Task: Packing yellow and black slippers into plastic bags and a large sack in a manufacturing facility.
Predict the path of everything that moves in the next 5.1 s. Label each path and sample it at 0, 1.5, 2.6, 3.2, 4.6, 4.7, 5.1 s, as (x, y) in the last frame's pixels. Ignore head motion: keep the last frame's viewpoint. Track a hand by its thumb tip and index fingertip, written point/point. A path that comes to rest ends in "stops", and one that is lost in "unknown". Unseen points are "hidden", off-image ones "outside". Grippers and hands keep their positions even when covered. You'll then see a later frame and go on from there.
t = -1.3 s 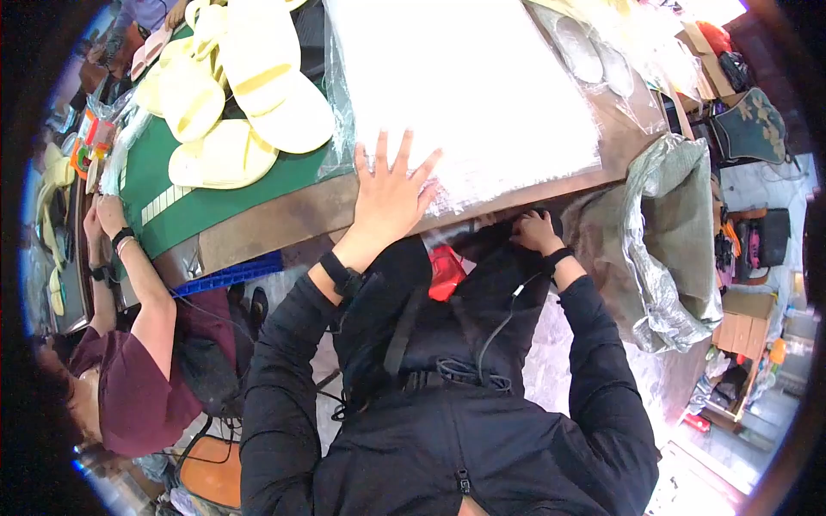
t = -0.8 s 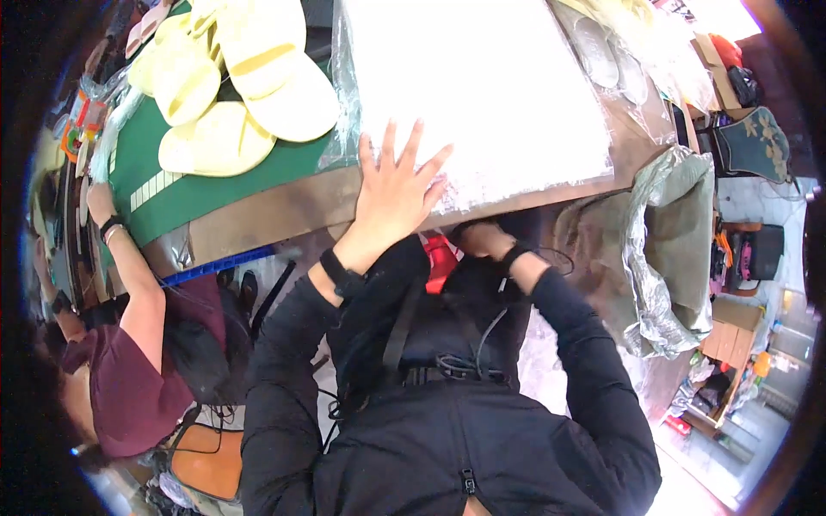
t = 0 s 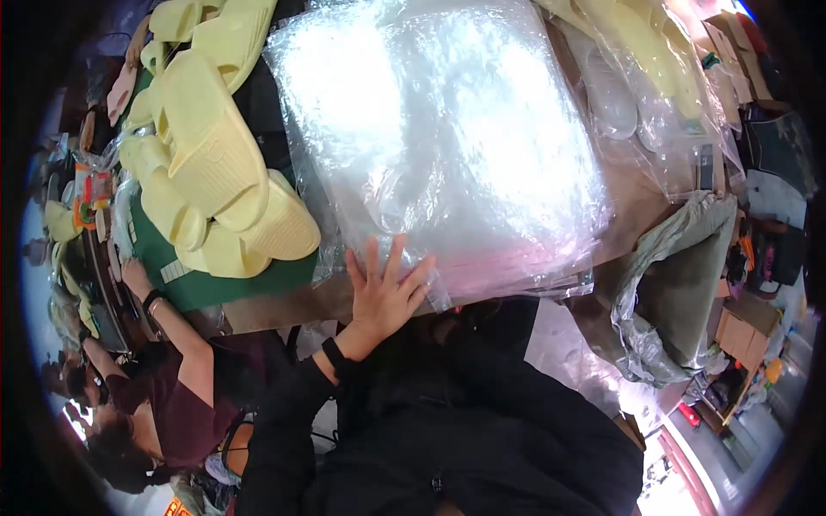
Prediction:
left hand: (422, 285)/(428, 259) (419, 269)/(412, 239) (313, 305)/(311, 302) (332, 309)/(332, 309) (376, 361)/(360, 376) (384, 368)/(374, 388) (339, 299)/(322, 292)
right hand: (416, 320)/(422, 312) (415, 241)/(411, 204) (402, 262)/(406, 220) (403, 266)/(406, 224) (348, 373)/(326, 334) (345, 378)/(320, 340) (363, 338)/(352, 285)

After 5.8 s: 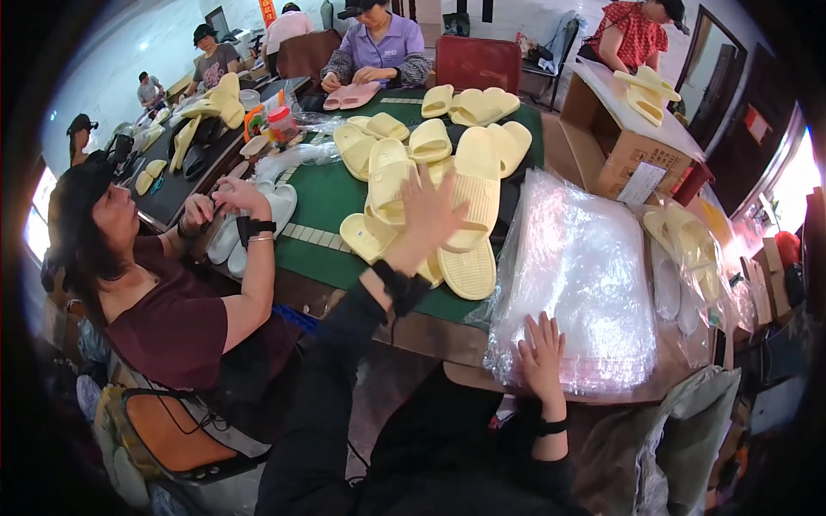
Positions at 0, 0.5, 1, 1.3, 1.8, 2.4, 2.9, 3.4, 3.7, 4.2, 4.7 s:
pair of yellow slippers: (475, 183) (475, 183) (479, 225) (482, 206) (556, 215) (559, 274) (588, 276) (591, 276) (579, 281) (565, 282) (560, 276)
left hand: (463, 204)/(447, 167) (471, 205)/(451, 160) (498, 201)/(485, 180) (509, 215)/(489, 182) (550, 189)/(543, 188) (607, 311)/(603, 313) (542, 368)/(555, 349) (553, 365)/(562, 349) (538, 366)/(554, 352) (528, 373)/(543, 356) (529, 371)/(547, 351)

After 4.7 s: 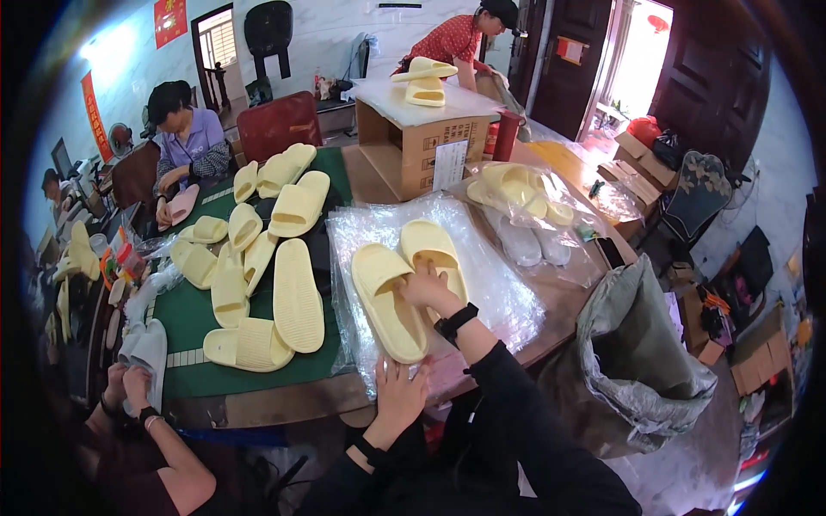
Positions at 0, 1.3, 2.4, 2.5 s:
pair of yellow slippers: (410, 286) (468, 425) (461, 342) (459, 340)
left hand: (425, 382)/(429, 358) (406, 355)/(409, 337) (442, 365)/(450, 343) (445, 368)/(454, 345)
right hand: (397, 286)/(404, 276) (504, 442)/(470, 420) (453, 371)/(458, 358) (451, 368)/(456, 353)

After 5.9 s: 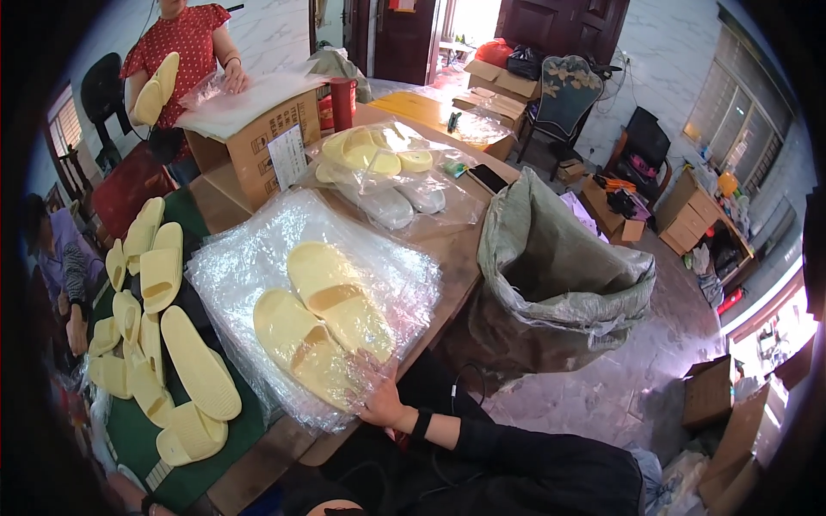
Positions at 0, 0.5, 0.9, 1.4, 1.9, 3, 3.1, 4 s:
pair of yellow slippers: (323, 322) (325, 321) (327, 321) (301, 339) (291, 298) (291, 298) (291, 298) (329, 259)
clear plastic bag: (320, 307) (321, 306) (322, 306) (315, 308) (314, 301) (317, 297) (309, 300) (342, 258)
right hand: (348, 393)/(348, 369) (349, 393)/(348, 368) (350, 394)/(348, 369) (377, 397)/(355, 353) (374, 337)/(373, 317) (344, 394)/(340, 374) (354, 427)/(348, 419) (401, 303)/(406, 283)

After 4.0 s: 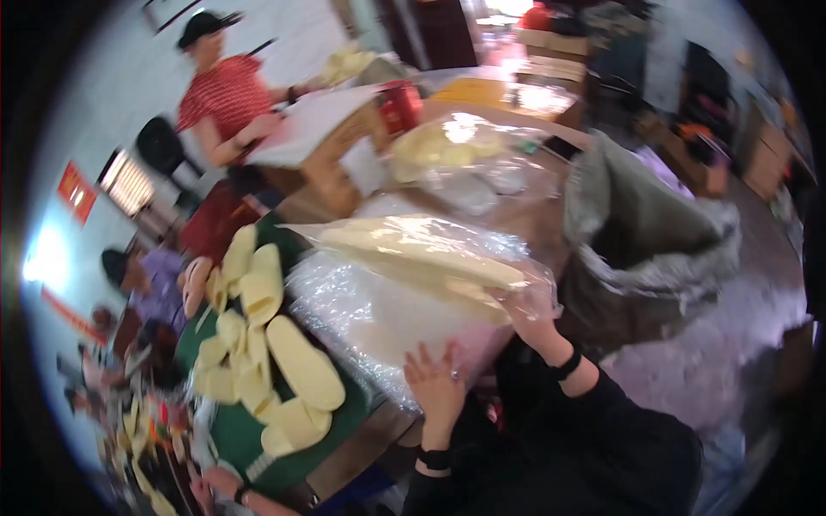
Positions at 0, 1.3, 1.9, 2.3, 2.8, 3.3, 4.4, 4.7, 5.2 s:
large green woven sack: (645, 232) (651, 246) (661, 247) (657, 246) (667, 228) (654, 224) (648, 248) (650, 258) (660, 230)
bagged yellow slippers: (452, 148) (452, 148) (452, 148) (452, 148) (452, 148) (445, 147) (707, 256) (697, 206) (659, 280)
left hand: (463, 365)/(451, 341) (447, 368)/(433, 345) (571, 365)/(573, 331) (629, 311)/(618, 315) (612, 323)/(608, 319) (623, 318)/(629, 307) (626, 347)/(628, 329) (620, 348)/(625, 328) (635, 339)/(640, 324)
right hand: (492, 290)/(496, 270) (589, 281)/(600, 273) (594, 309)/(604, 308) (614, 346)/(609, 328) (459, 204)/(424, 164) (473, 163)/(460, 151) (740, 264)/(751, 247) (733, 214)/(748, 195) (692, 268)/(686, 247)

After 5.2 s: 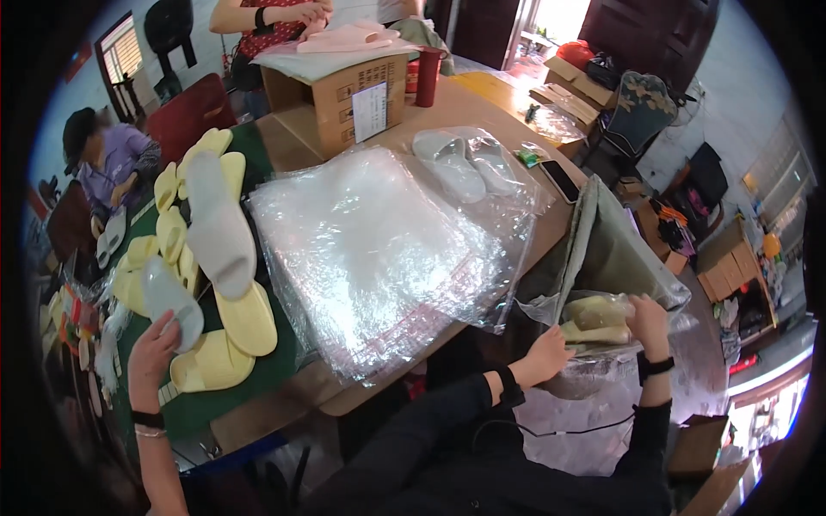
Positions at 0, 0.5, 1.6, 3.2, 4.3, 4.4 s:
large green woven sack: (613, 277) (619, 289) (597, 273) (600, 293) (621, 292) (636, 288)
bagged grey slippers: (467, 164) (467, 164) (454, 170) (595, 274) hidden hidden
left hand: (559, 364)/(567, 353) (554, 343)/(556, 331) (543, 359)/(549, 349) (544, 360)/(554, 345) (474, 507)/(495, 498) outside/(510, 512)
right hand: (630, 320)/(631, 300) (450, 287)/(427, 256) (447, 209)/(483, 187) (645, 259)/(635, 260) (550, 307)/(552, 302) (535, 295)/(536, 290)

